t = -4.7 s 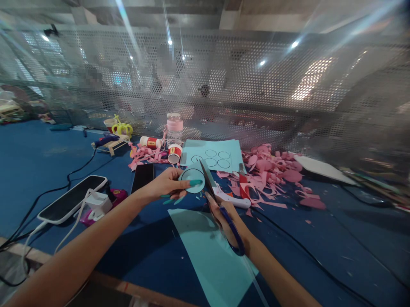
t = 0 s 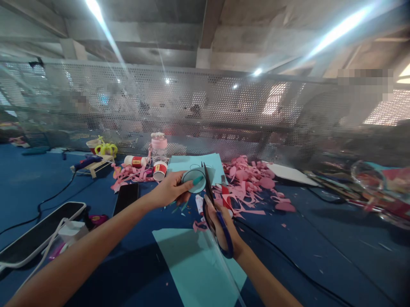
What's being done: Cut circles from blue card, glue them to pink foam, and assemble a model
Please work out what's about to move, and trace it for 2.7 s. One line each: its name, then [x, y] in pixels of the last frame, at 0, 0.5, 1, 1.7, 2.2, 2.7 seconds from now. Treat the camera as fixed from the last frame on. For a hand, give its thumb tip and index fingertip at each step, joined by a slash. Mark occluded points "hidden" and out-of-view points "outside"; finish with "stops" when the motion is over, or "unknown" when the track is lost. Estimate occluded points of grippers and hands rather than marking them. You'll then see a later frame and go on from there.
blue card circle with black outline: [194, 180] [192, 179] [188, 171] [184, 162] [190, 172] [194, 177]
left hand: [199, 185]/[190, 188] [198, 183]/[187, 187] [193, 173]/[192, 174] [188, 166]/[186, 164] [194, 177]/[187, 176] [197, 184]/[195, 181]

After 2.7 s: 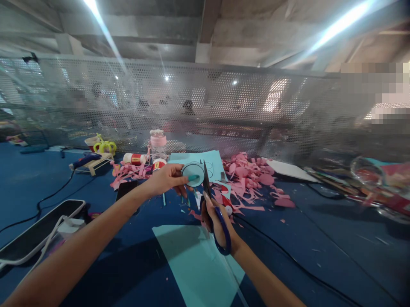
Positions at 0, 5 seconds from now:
blue card circle with black outline: [193, 174] [188, 181]
left hand: [196, 181]/[194, 178] [188, 190]/[180, 188]

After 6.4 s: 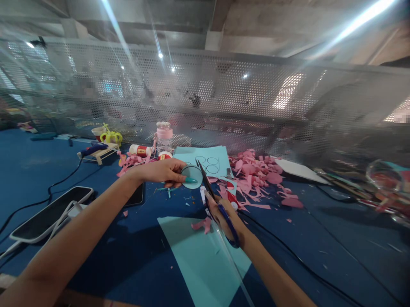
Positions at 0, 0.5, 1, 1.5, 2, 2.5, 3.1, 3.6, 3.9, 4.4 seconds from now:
blue-handled scissors: [214, 200] [214, 201] [219, 193] [226, 191] [225, 201] [222, 203] [223, 202] [222, 201] [222, 200] hidden
blue card circle with black outline: [192, 177] [189, 177] [195, 190] [205, 187] [203, 166] [208, 175] stops
left hand: [190, 183]/[183, 182] [188, 182]/[180, 182] [194, 195]/[184, 196] [206, 191]/[201, 196] [208, 173]/[200, 179] [212, 181]/[204, 185] [214, 182]/[206, 188] stops
right hand: [207, 198]/[195, 195] [204, 199]/[205, 211] [208, 194]/[208, 202] [212, 194]/[215, 191] [217, 193]/[208, 197] [212, 196]/[204, 199] [215, 195]/[206, 196] [215, 194]/[208, 198] [214, 193]/[208, 200] unknown

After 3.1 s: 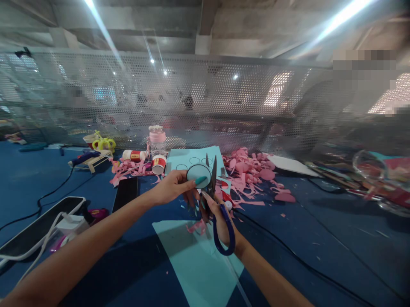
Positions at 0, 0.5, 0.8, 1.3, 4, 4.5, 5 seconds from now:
left hand: [203, 183]/[197, 189] [203, 183]/[198, 189] [202, 183]/[197, 190] [201, 182]/[196, 192] [193, 181]/[189, 183] stops

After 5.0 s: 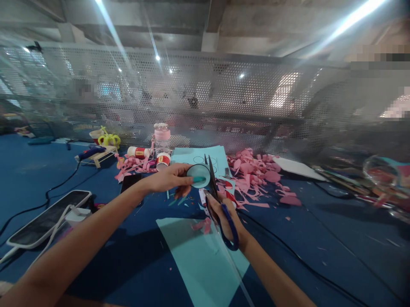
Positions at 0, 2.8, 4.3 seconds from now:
blue card circle with black outline: [199, 176] [192, 181] [191, 182]
left hand: [199, 180]/[194, 182] [192, 185]/[186, 189] [191, 186]/[185, 190]

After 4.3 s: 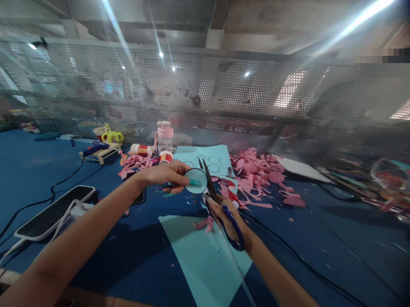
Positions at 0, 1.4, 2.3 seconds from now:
blue card circle with black outline: [195, 180] [192, 181] [205, 170]
left hand: [195, 184]/[189, 188] [191, 185]/[185, 188] [209, 173]/[204, 176]
right hand: [206, 198]/[203, 204] [205, 200]/[200, 201] [215, 194]/[212, 205]

